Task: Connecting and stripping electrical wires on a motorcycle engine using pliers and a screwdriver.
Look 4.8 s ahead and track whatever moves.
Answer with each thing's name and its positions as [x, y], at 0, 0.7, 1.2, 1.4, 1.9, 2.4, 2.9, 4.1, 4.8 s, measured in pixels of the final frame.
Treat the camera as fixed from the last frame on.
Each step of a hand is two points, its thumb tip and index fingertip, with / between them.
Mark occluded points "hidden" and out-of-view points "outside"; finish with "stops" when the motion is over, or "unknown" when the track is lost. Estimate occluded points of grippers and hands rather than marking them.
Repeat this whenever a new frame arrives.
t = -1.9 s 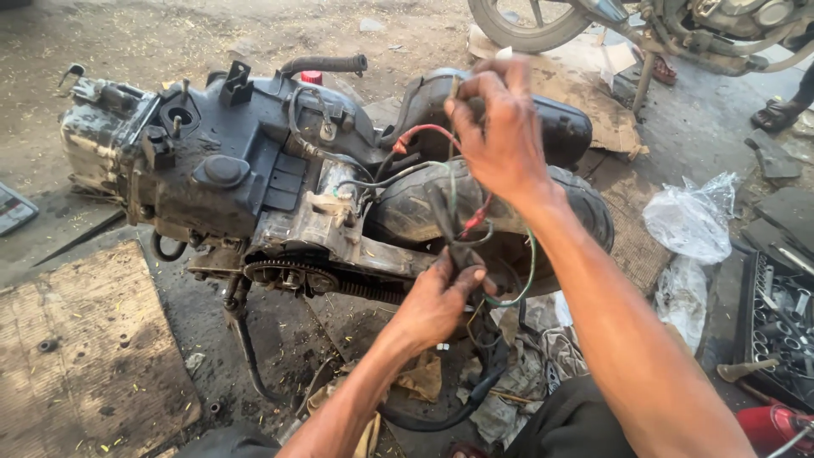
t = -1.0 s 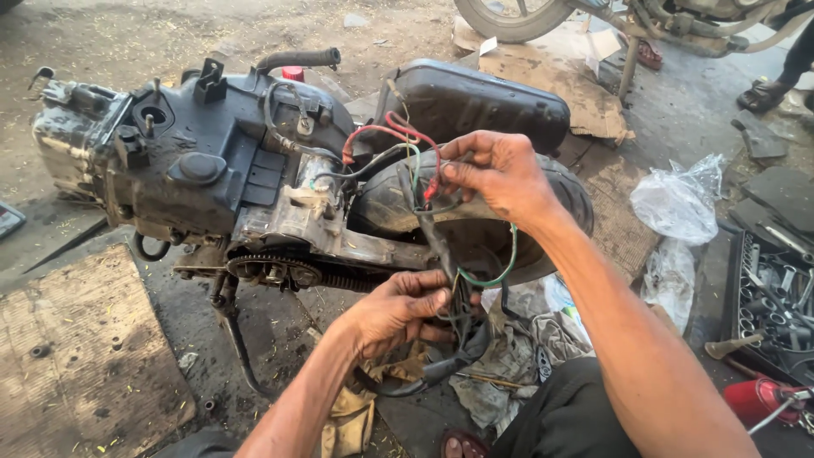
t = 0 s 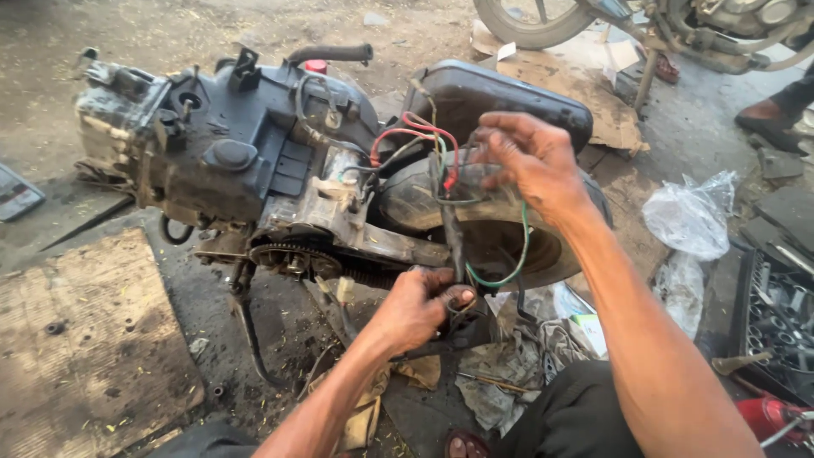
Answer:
black wiring harness with colored wires: [458, 270] [459, 272] [459, 268] [459, 269] [456, 280] [454, 277] [446, 288] [449, 286] [438, 284]
left hand: [472, 295]/[470, 295] [474, 294]/[468, 290] [467, 282]/[461, 286] [465, 281]/[462, 286] [485, 308]/[486, 306] [488, 310]/[462, 296] [444, 306]/[457, 306] [453, 307]/[450, 308] [432, 306]/[445, 306]
right hand: [488, 147]/[481, 128] [443, 173]/[445, 165] [446, 137]/[448, 134] [449, 134]/[450, 135] [444, 146]/[437, 148] [447, 119]/[433, 126] [486, 80]/[472, 79] [394, 143]/[406, 144] [413, 104]/[416, 104]

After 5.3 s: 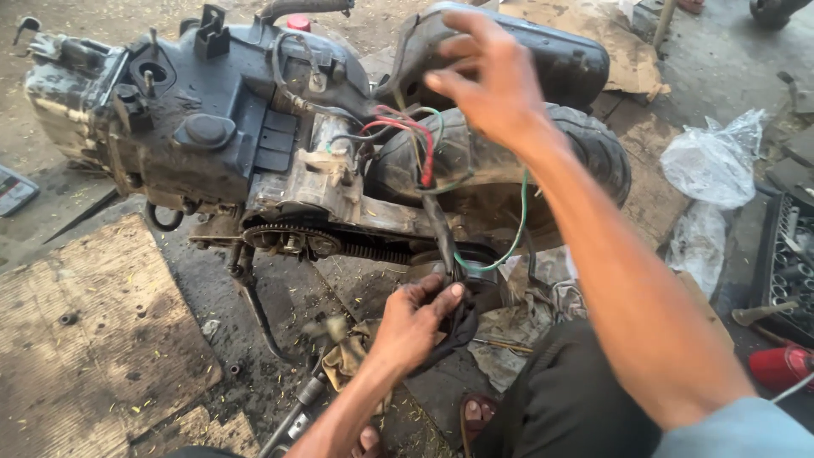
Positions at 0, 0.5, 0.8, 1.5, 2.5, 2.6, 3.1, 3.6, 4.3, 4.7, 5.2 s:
black wiring harness with colored wires: [452, 265] [459, 278] [448, 284] [479, 273] [461, 274] [460, 272] [459, 277] [467, 258] [479, 262] [476, 258] [488, 251]
left hand: [457, 289]/[456, 288] [466, 337]/[472, 326] [466, 342]/[450, 325] [471, 275]/[473, 267] [405, 147]/[441, 179] [405, 148]/[440, 181] [417, 150]/[448, 184] [470, 281]/[481, 266] [484, 283]/[493, 272] [481, 278]/[478, 277] [508, 269]/[501, 268]
right hand: [438, 73]/[443, 47] [464, 308]/[486, 316] [463, 315]/[444, 310] [474, 324]/[483, 293] [519, 358]/[488, 385] [507, 336]/[483, 342] [474, 318]/[462, 305] [491, 294]/[483, 271] [511, 287]/[503, 280] [491, 311]/[498, 291] [509, 316]/[511, 296]

